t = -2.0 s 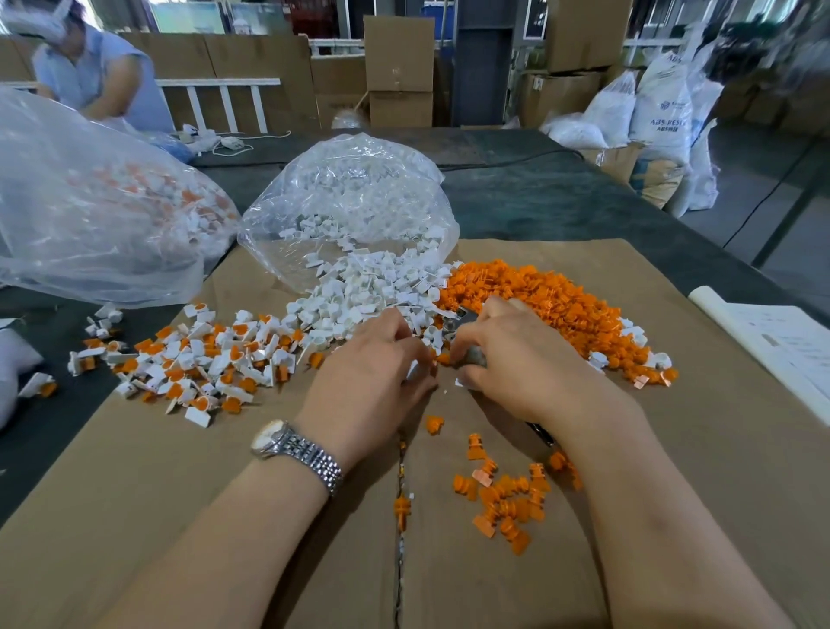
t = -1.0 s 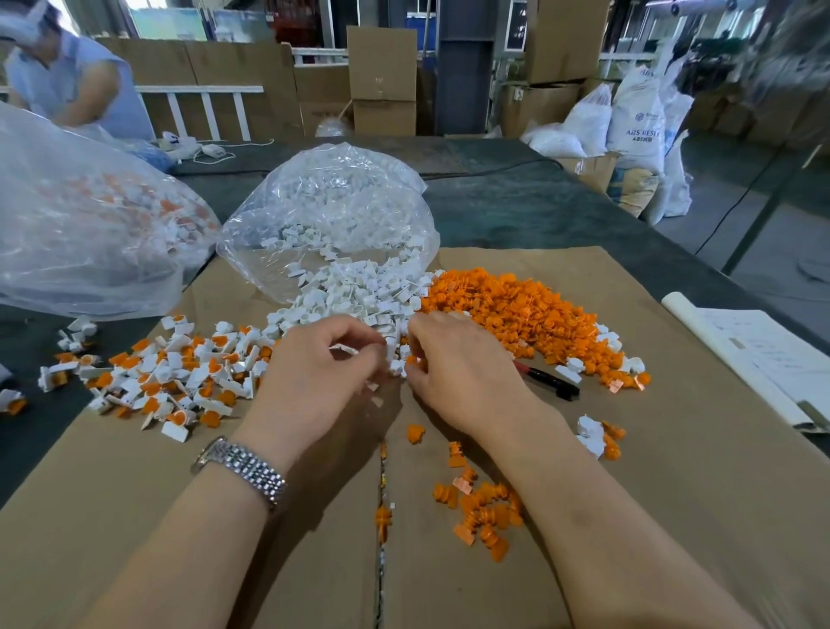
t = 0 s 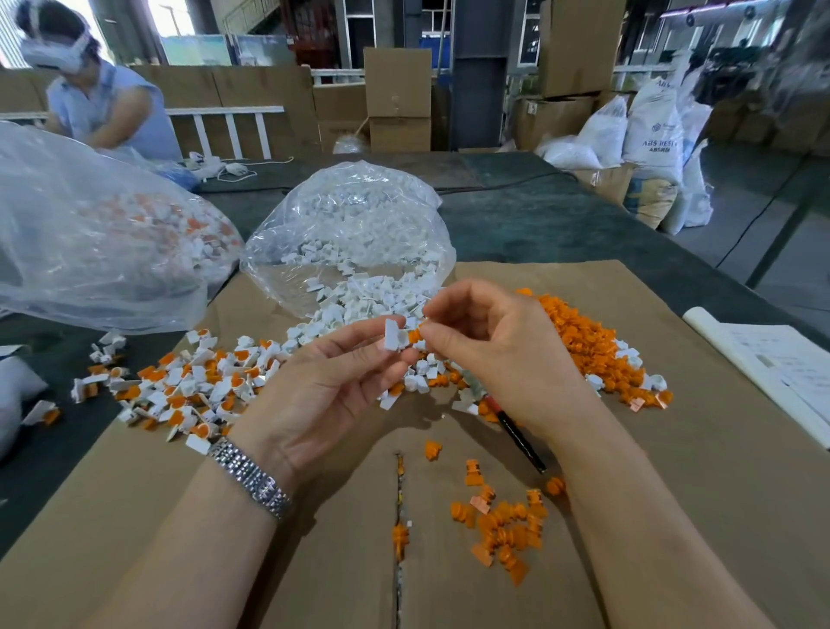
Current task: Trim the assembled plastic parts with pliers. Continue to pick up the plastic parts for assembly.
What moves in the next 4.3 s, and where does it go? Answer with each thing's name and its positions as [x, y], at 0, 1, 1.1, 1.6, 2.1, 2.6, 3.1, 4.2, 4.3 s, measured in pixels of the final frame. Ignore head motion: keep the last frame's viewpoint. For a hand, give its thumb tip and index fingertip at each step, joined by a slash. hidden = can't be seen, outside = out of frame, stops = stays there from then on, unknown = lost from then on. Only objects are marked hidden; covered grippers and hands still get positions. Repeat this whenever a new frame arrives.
pliers with taped handle: [499, 405] [499, 405] [499, 405] [499, 405] [499, 405] [499, 405] [492, 383] [432, 371] [429, 371]
white plastic clip: [394, 336] [389, 339] [393, 343] [392, 340] [387, 335] [385, 336] [369, 329] [368, 317] [367, 319]
orange plastic plug: [415, 336] [405, 338] [406, 337] [406, 336] [400, 340] [399, 339] [379, 331] [380, 318] [378, 318]
left hand: [390, 351]/[405, 323] [387, 351]/[396, 327] [389, 352]/[398, 329] [391, 349]/[398, 333] [392, 342]/[391, 341] [392, 343]/[391, 340] [377, 331]/[374, 328] [375, 319]/[370, 319] [373, 320]/[371, 322]
right hand: [426, 329]/[426, 317] [414, 349]/[405, 324] [417, 347]/[407, 326] [409, 352]/[405, 321] [396, 356]/[398, 328] [396, 355]/[395, 327] [468, 397]/[509, 379] [404, 366]/[431, 398] [400, 364]/[426, 392]

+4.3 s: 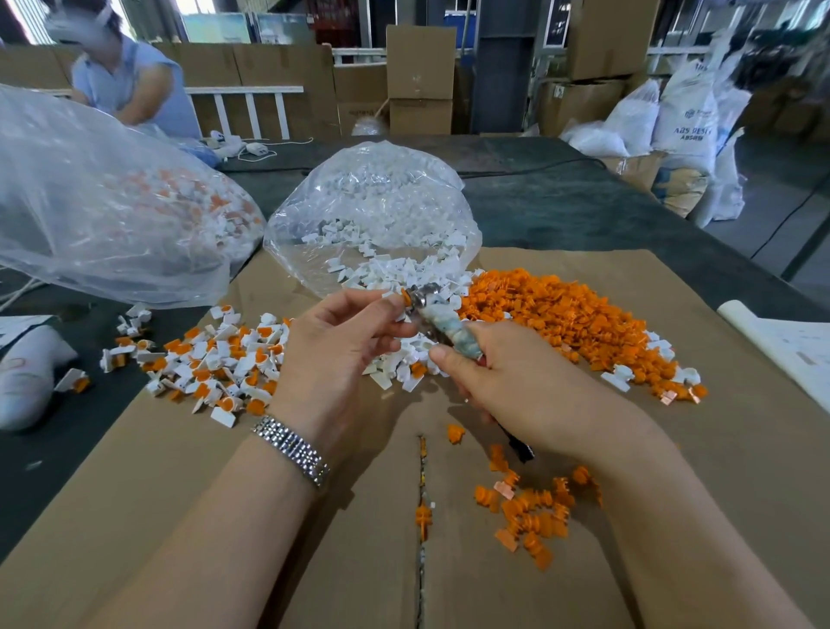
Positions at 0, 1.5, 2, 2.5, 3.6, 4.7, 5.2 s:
pliers with taped handle: [467, 350] [564, 360] stops
orange plastic plug: [455, 433] [455, 433] [455, 433] hidden [450, 321] [444, 320] [439, 325]
left hand: [401, 300]/[398, 301] [364, 322]/[367, 318] [472, 381]/[466, 356] [429, 339]/[426, 328] [431, 346]/[445, 325] [426, 336]/[443, 316] [428, 335]/[436, 326]
right hand: [427, 345]/[453, 375] [492, 339]/[499, 335] [444, 358]/[464, 353] [431, 448]/[449, 422] [458, 312]/[458, 316] [442, 333]/[435, 307] [440, 339]/[429, 312]

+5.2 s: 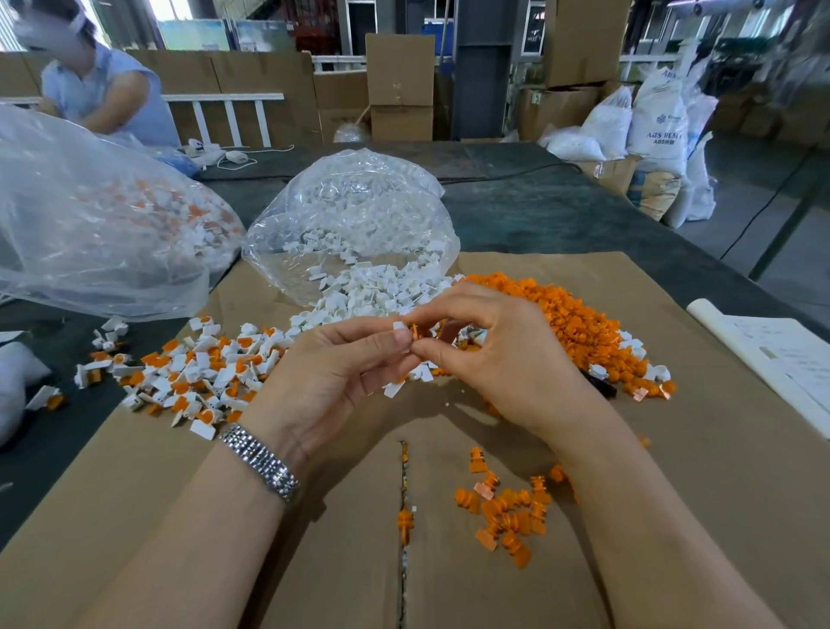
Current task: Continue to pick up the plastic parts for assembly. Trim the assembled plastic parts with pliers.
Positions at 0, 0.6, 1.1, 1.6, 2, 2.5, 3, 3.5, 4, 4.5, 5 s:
pliers with taped handle: [521, 364] [511, 361] [518, 316] [448, 356] [447, 356] [446, 361] [446, 365] [518, 349] [540, 357] stops
white plastic clip: [401, 329] [387, 331] [380, 322] [370, 304] [370, 304] [373, 313] [385, 333] [389, 331] [296, 337] hidden hidden
orange plastic plug: [415, 332] [399, 332] [389, 321] [379, 304] [380, 302] [385, 314] [386, 322] [398, 326] hidden hidden hidden
left hand: [405, 342]/[413, 333] [394, 335]/[387, 328] [386, 325]/[382, 321] [376, 308]/[370, 304] [376, 308]/[368, 301] [383, 321]/[374, 316] [386, 327]/[383, 326] [381, 316]/[388, 326] [307, 331]/[298, 325] [428, 374]/[435, 354] [422, 372]/[423, 366]
right hand: [417, 346]/[406, 319] [491, 367]/[533, 353] [502, 326]/[502, 334] [418, 354]/[441, 394] [415, 353]/[446, 391] [410, 358]/[450, 389] [411, 360]/[454, 388] [478, 352]/[519, 341] [461, 380]/[484, 370] [448, 368]/[448, 359] [451, 360]/[457, 357]

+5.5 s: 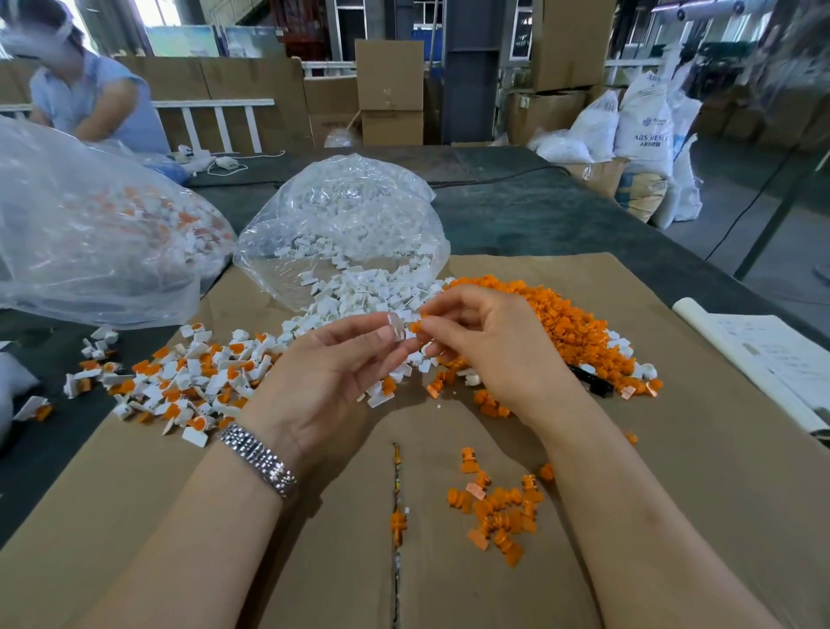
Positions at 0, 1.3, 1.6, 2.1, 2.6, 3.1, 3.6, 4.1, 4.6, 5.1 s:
pliers with taped handle: [532, 354] [532, 354] [532, 354] [532, 354] [514, 363] [520, 346] [459, 342] [440, 357] [435, 360] [472, 336]
white plastic clip: [397, 327] [394, 321] [392, 321] [386, 325] [380, 325] [375, 325] [362, 310] [362, 309] [365, 317] [366, 320]
orange plastic plug: [416, 328] [408, 321] [407, 320] [399, 329] [391, 328] [386, 327] [374, 311] stops
left hand: [392, 340]/[399, 329] [389, 338]/[395, 320] [392, 330]/[396, 316] [392, 329]/[391, 328] [386, 331]/[383, 327] [381, 329]/[380, 324] [369, 310]/[368, 308] [369, 311]/[366, 309] [372, 320]/[369, 320] [357, 313]/[363, 321]
right hand: [428, 321]/[422, 315] [406, 333]/[405, 309] [403, 336]/[401, 307] [398, 342]/[399, 314] [453, 332]/[474, 306] [489, 336]/[515, 350] [441, 361]/[446, 372] [420, 368]/[434, 388] [396, 358]/[438, 392] [428, 314]/[458, 365]

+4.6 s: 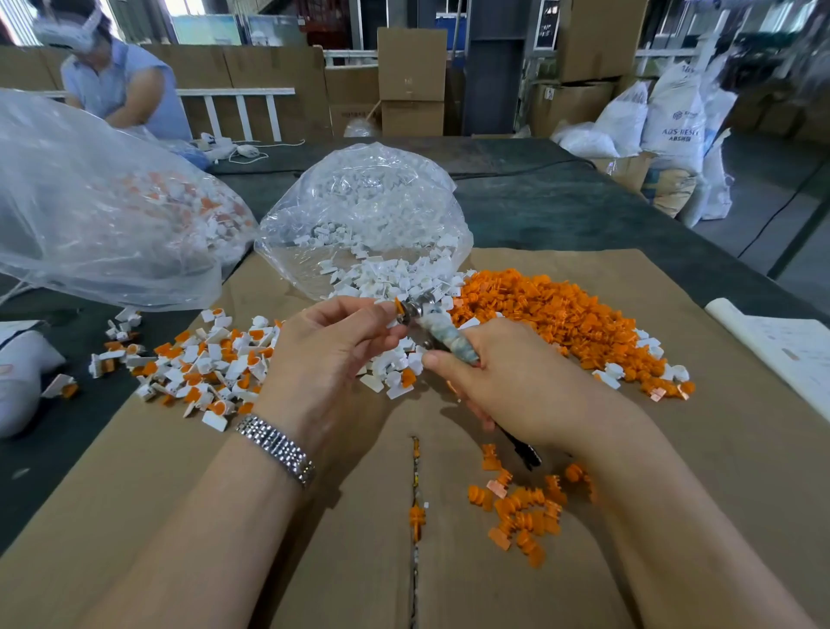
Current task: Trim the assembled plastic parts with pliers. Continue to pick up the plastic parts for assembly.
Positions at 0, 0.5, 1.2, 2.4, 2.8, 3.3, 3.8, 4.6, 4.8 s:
pliers with taped handle: [462, 353] [501, 329] [560, 355] stops
left hand: [395, 310]/[392, 310] [379, 302]/[385, 310] [400, 362]/[400, 362] [415, 333]/[426, 313] [419, 339]/[430, 328] [413, 331]/[431, 308] [410, 333]/[429, 313] [410, 329]/[409, 325] [414, 331]/[410, 330]
right hand: [418, 349]/[460, 386] [454, 305]/[482, 359] [475, 331]/[484, 316] [444, 317]/[440, 307] [439, 329]/[437, 323] [434, 330]/[430, 307] [430, 337]/[423, 312] [427, 341]/[422, 300] [426, 339]/[420, 309]

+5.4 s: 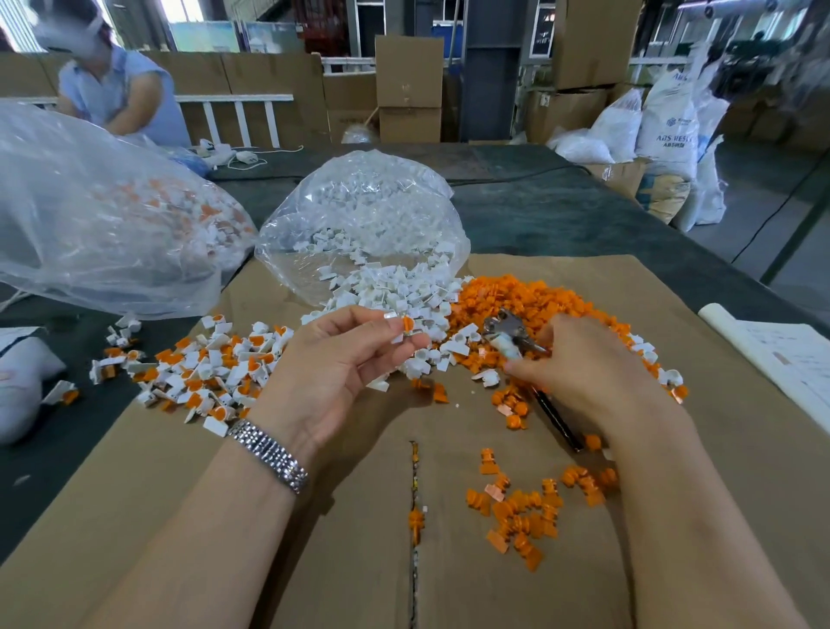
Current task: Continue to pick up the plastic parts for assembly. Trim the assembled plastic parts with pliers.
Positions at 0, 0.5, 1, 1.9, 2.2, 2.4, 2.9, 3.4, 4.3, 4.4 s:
pliers with taped handle: [525, 364] [523, 314] [464, 354] [455, 362] [494, 331] [525, 345] [541, 369] stops
white plastic clip: [394, 323] [391, 314] [385, 307] [384, 316] [396, 319] [406, 326] hidden hidden hidden hidden
orange plastic plug: [406, 324] [402, 311] [396, 306] [394, 314] [402, 312] [414, 320] hidden hidden hidden hidden
left hand: [404, 329]/[397, 326] [399, 314]/[396, 315] [393, 309]/[392, 308] [391, 319]/[387, 325] [385, 309]/[390, 320] [397, 312]/[404, 320] [362, 325]/[357, 339] [375, 362]/[371, 365] [407, 329]/[422, 323] [410, 328]/[429, 327]
right hand: [501, 364]/[538, 343] [500, 309]/[507, 333] [434, 357]/[459, 386] [416, 356]/[455, 388] [452, 321]/[481, 342] [489, 341]/[529, 323] [484, 332]/[477, 333] [431, 373]/[429, 371] [449, 316]/[442, 313] [447, 315]/[440, 311]

